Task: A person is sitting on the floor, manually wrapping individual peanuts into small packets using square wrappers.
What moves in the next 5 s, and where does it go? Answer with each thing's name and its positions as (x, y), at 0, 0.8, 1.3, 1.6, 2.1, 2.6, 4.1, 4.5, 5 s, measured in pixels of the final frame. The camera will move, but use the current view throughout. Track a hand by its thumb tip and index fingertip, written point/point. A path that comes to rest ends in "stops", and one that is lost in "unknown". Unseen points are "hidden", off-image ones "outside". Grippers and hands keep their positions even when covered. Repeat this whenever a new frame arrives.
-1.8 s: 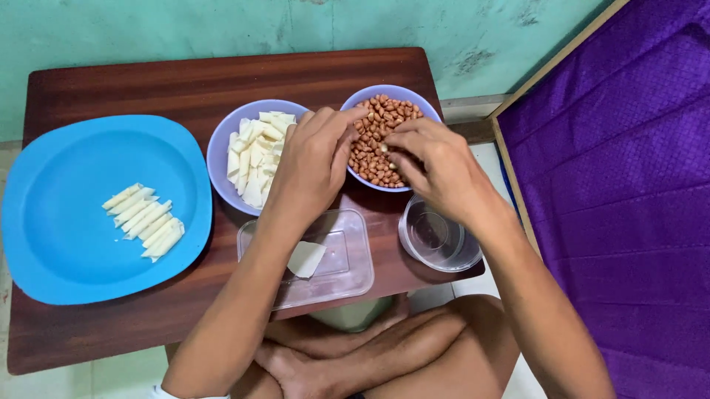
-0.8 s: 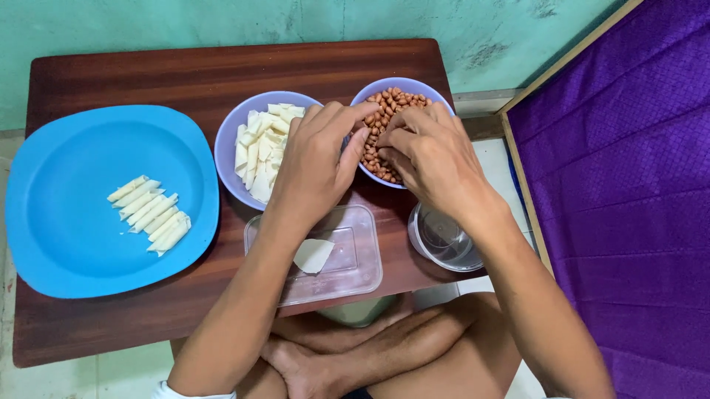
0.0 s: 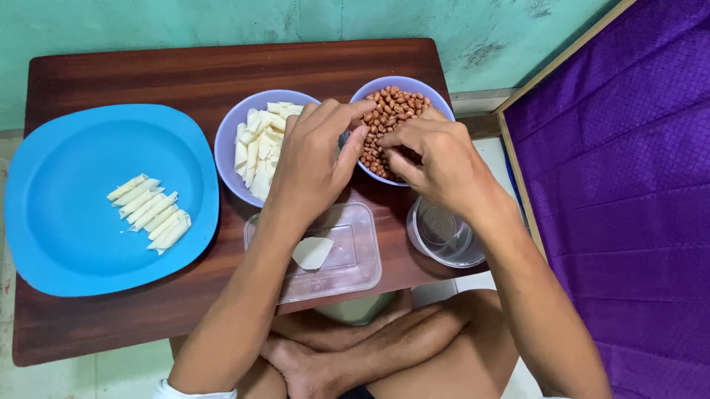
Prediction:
reddish-brown peanut: hidden (389, 176) (319, 264) (313, 265) hidden hidden hidden hidden hidden
left hand: (364, 131)/(377, 106) (367, 150)/(372, 124) (309, 273)/(312, 264) (310, 267)/(308, 268) (307, 268)/(309, 264) (305, 267)/(305, 265) stops
right hand: (390, 153)/(383, 150) (397, 187)/(393, 172) (325, 261)/(323, 259) (315, 263)/(315, 263) (319, 264)/(314, 260) (317, 264)/(312, 265) (315, 263)/(310, 267) (314, 268)/(308, 259) (310, 264)/(310, 261)

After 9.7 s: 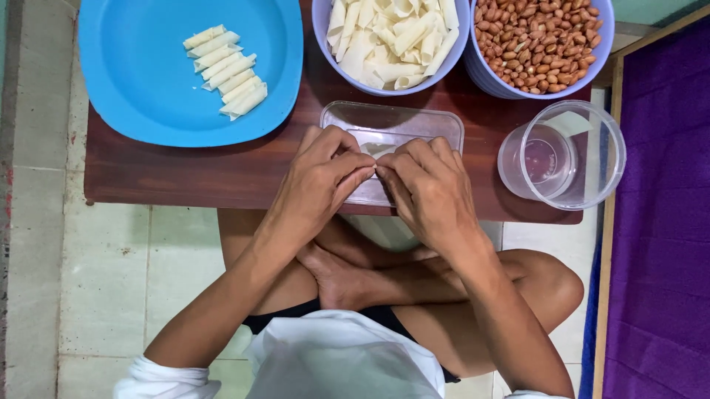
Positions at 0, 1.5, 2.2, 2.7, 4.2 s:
small white square wrapper: (377, 153) (376, 148) (381, 144) (377, 144) (402, 149)
left hand: (371, 166)/(374, 167) (369, 159)/(369, 163) (371, 153)/(374, 156) (373, 154)/(369, 158) (400, 159)/(399, 152)
right hand: (383, 164)/(382, 164) (379, 157)/(378, 156) (382, 152)/(383, 155) (383, 149)/(382, 152) (408, 154)/(398, 162)

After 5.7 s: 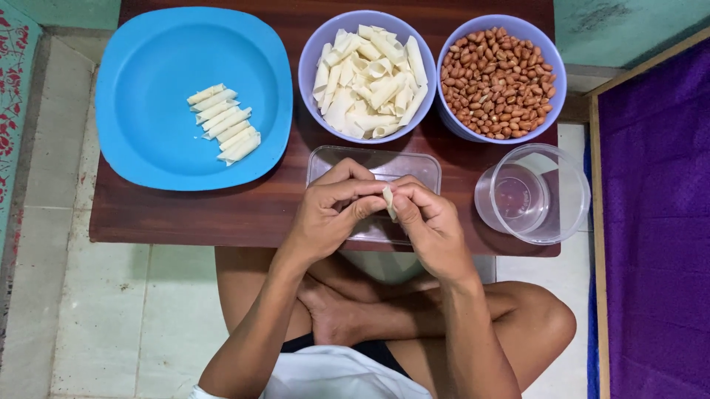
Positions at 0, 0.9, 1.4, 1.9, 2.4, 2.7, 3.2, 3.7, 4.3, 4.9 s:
small white square wrapper: (389, 203) (381, 188) (449, 218) (469, 229) (466, 233) (448, 230) (436, 233) (421, 234) (417, 231) (378, 246)
left hand: (385, 200)/(390, 187) (380, 189)/(381, 180) (451, 217)/(445, 202) (464, 229)/(455, 186) (462, 232)/(456, 193) (450, 232)/(437, 189) (436, 239)/(427, 199) (430, 241)/(422, 203) (427, 242)/(415, 203) (393, 259)/(388, 236)
right hand: (394, 196)/(388, 221) (385, 204)/(391, 183) (512, 236)/(515, 235) (490, 239)/(486, 225) (488, 250)/(478, 231) (456, 253)/(465, 234) (450, 248)/(452, 244) (439, 241)/(427, 249) (432, 249)/(427, 233) (385, 256)/(383, 248)

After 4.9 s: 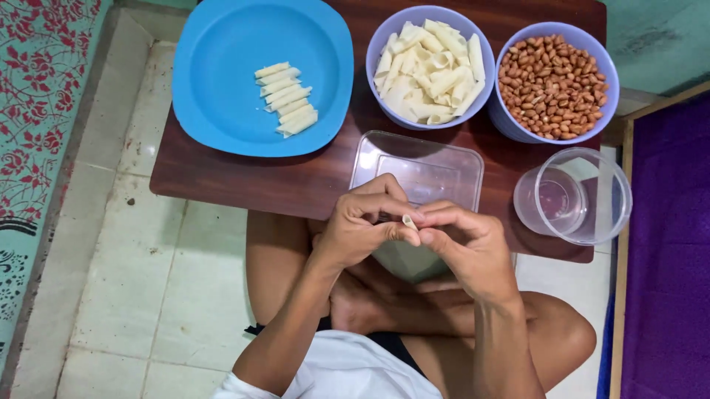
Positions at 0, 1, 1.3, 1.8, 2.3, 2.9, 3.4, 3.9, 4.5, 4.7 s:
small white square wrapper: (409, 224) (404, 194) (408, 196) (429, 182) (434, 181) (430, 182) (424, 183) (427, 186) (421, 186) (412, 183)
clear rectangular plastic lid: (416, 181) (413, 187) (411, 187) (407, 189) (407, 193) (404, 191) (403, 190) (406, 191) (407, 191) (402, 197)
left hand: (423, 237)/(420, 215) (408, 200)/(409, 186) (406, 200)/(406, 191) (423, 189)/(418, 178) (421, 183)/(432, 192) (433, 204)/(431, 196) (424, 191)/(420, 183) (424, 189)/(423, 185) (412, 177)/(415, 176) (406, 190)/(409, 171)
right hand: (415, 234)/(414, 227) (411, 199)/(425, 169) (403, 201)/(415, 173) (434, 189)/(457, 154) (440, 186)/(468, 150) (434, 189)/(465, 150) (424, 194)/(442, 161) (423, 191)/(417, 187) (419, 190)/(418, 186) (414, 189)/(410, 187)

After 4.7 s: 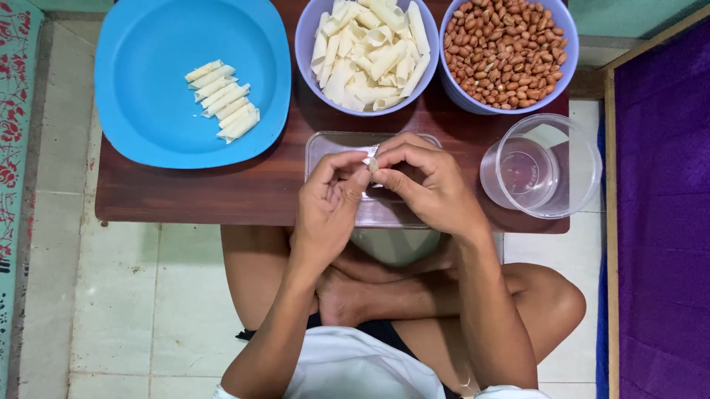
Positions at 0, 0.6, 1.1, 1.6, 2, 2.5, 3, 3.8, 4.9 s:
small white square wrapper: (373, 165) (371, 162) (371, 169) (356, 171) (270, 104) (179, 34) (186, 44) (186, 47) (167, 65)
clear rectangular plastic lid: (373, 180) (376, 174) (379, 175) (383, 168) (382, 163) (382, 163) (382, 163) (382, 163) (371, 157)
left hand: (366, 174)/(369, 153) (377, 168)/(374, 151) (366, 165)/(368, 161) (348, 177)/(351, 169) (123, 55)/(134, 47) (158, 46)/(165, 30) (156, 48)/(162, 26) (147, 33)/(157, 16) (311, 177)/(312, 163)
right hand: (374, 172)/(371, 170) (374, 175)/(372, 175) (376, 173)/(370, 173) (359, 172)/(353, 169) (193, 65)/(194, 72) (185, 28)/(182, 34) (186, 31)/(185, 39) (181, 24)/(183, 40) (387, 170)/(381, 163)

